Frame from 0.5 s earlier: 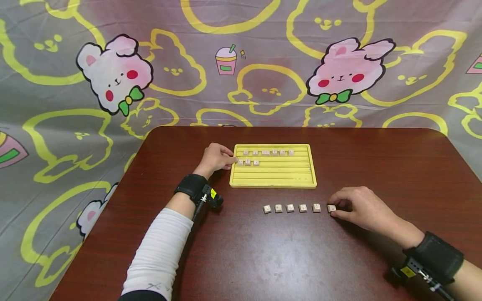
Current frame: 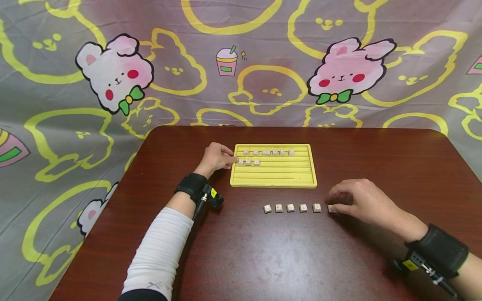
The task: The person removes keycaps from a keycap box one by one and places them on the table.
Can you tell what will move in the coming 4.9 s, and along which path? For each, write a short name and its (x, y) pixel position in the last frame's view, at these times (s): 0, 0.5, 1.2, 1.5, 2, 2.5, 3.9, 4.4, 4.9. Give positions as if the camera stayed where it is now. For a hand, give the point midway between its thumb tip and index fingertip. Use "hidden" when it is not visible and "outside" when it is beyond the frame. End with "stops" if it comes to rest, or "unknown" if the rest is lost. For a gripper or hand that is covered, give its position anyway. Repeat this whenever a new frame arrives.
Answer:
small beige keycap: (257, 163) (257, 163) (257, 163) (257, 163) (257, 163) (256, 162) (257, 162) (259, 160) (268, 161)
right hand: (315, 202) (297, 187) (259, 168) (251, 160) (245, 161) (244, 163) (245, 163) (247, 162) (255, 163)

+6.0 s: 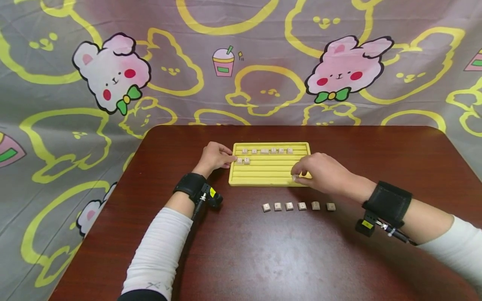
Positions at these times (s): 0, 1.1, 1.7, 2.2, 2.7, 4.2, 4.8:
small beige keycap: (295, 177) (327, 189) (337, 197) (343, 202) (345, 205) stops
right hand: (281, 179) (311, 189) (321, 196) (326, 201) (328, 204) (331, 206) (332, 206)

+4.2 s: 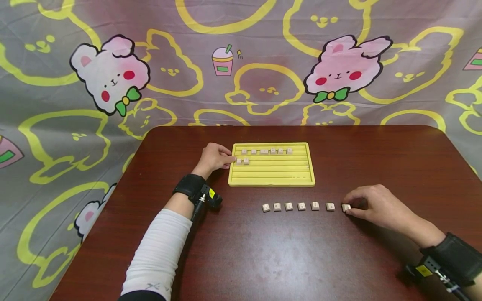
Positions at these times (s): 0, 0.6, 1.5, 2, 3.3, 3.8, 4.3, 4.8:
right hand: (330, 207) (331, 207) (307, 178) (278, 169) (234, 160) stops

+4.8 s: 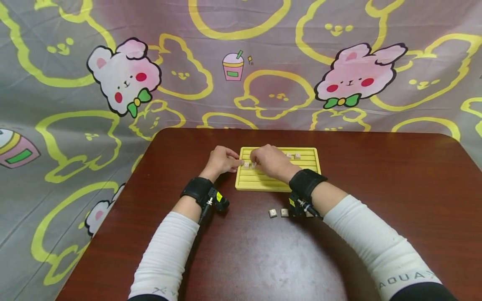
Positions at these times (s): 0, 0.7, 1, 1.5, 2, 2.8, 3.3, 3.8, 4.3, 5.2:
small beige keycap: (254, 164) (263, 164) (270, 167) (292, 172) (305, 176) (323, 180) (338, 187) (356, 196) (369, 206) (374, 217)
right hand: (243, 164) (250, 164) (258, 166) (279, 173) (292, 177) (308, 180) (322, 187) (339, 197) (352, 205) (356, 215)

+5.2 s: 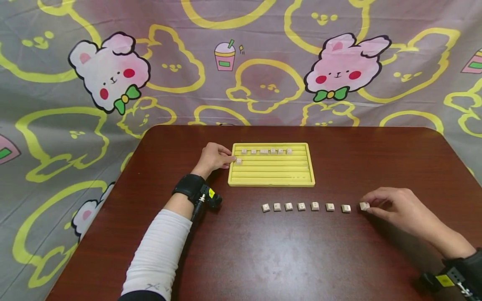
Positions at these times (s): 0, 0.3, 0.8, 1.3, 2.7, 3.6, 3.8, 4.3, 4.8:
right hand: (348, 205) (348, 206) (349, 208) (348, 207) (349, 209) (320, 182) (301, 176) (267, 167) (240, 160)

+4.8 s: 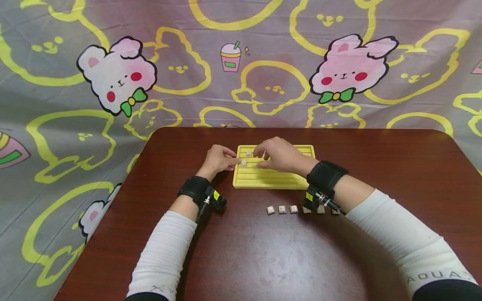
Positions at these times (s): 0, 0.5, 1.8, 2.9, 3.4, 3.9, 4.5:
small beige keycap: (244, 164) (244, 164) (244, 163) (251, 162) (269, 167) (292, 177) (307, 182)
right hand: (245, 162) (237, 161) (234, 164) (239, 163) (256, 169) (279, 179) (295, 183)

